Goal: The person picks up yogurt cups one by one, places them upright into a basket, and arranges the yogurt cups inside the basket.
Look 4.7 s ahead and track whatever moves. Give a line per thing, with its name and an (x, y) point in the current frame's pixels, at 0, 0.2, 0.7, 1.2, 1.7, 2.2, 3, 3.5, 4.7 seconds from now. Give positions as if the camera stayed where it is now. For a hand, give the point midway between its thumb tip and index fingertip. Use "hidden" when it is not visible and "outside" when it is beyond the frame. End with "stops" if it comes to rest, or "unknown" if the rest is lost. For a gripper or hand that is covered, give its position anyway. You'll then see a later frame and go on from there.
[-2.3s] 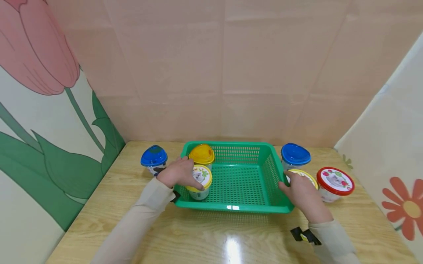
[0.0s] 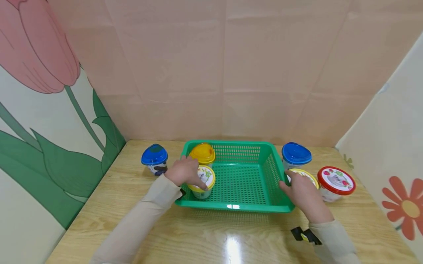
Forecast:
left hand: (210, 181) (209, 181) (209, 182) (208, 181) (208, 182) (207, 182) (201, 163) (178, 153) (163, 152)

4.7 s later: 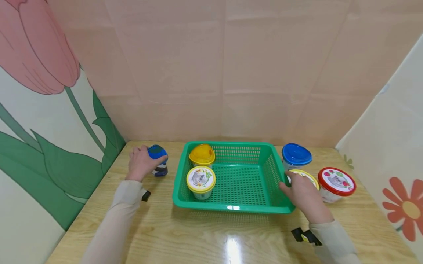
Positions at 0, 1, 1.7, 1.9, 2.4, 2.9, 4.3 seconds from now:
blue-lidded yogurt cup with green patch: (157, 160) (158, 160) (158, 160) (158, 159) (161, 157) (163, 155) (168, 150)
left hand: (163, 152) (164, 154) (165, 152) (166, 152) (168, 150) (170, 148) (175, 143)

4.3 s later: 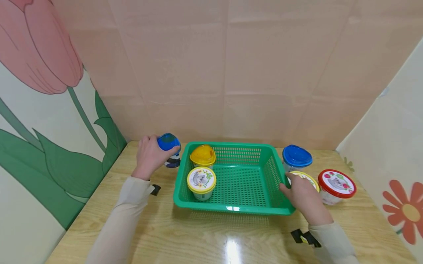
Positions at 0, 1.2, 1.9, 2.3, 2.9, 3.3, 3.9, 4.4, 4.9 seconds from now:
blue-lidded yogurt cup with green patch: (169, 150) (170, 144) (176, 143) (179, 142) (186, 144) (191, 144) (197, 143) (204, 144) (211, 144)
left hand: (176, 143) (177, 137) (183, 135) (186, 136) (193, 136) (198, 137) (203, 135) (212, 136) (220, 136)

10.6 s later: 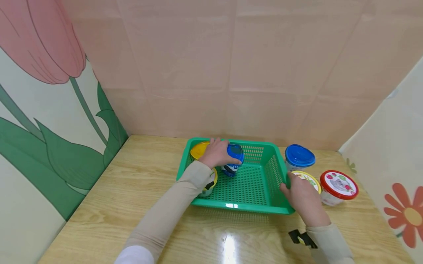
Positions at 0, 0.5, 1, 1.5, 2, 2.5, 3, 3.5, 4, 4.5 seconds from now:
left hand: (243, 153) (240, 144) (225, 137) (199, 139) (192, 151) (194, 154) stops
right hand: (293, 180) (293, 180) (293, 180) (293, 180) (293, 181) (293, 181) (292, 180) (300, 176) (310, 183) (311, 185)

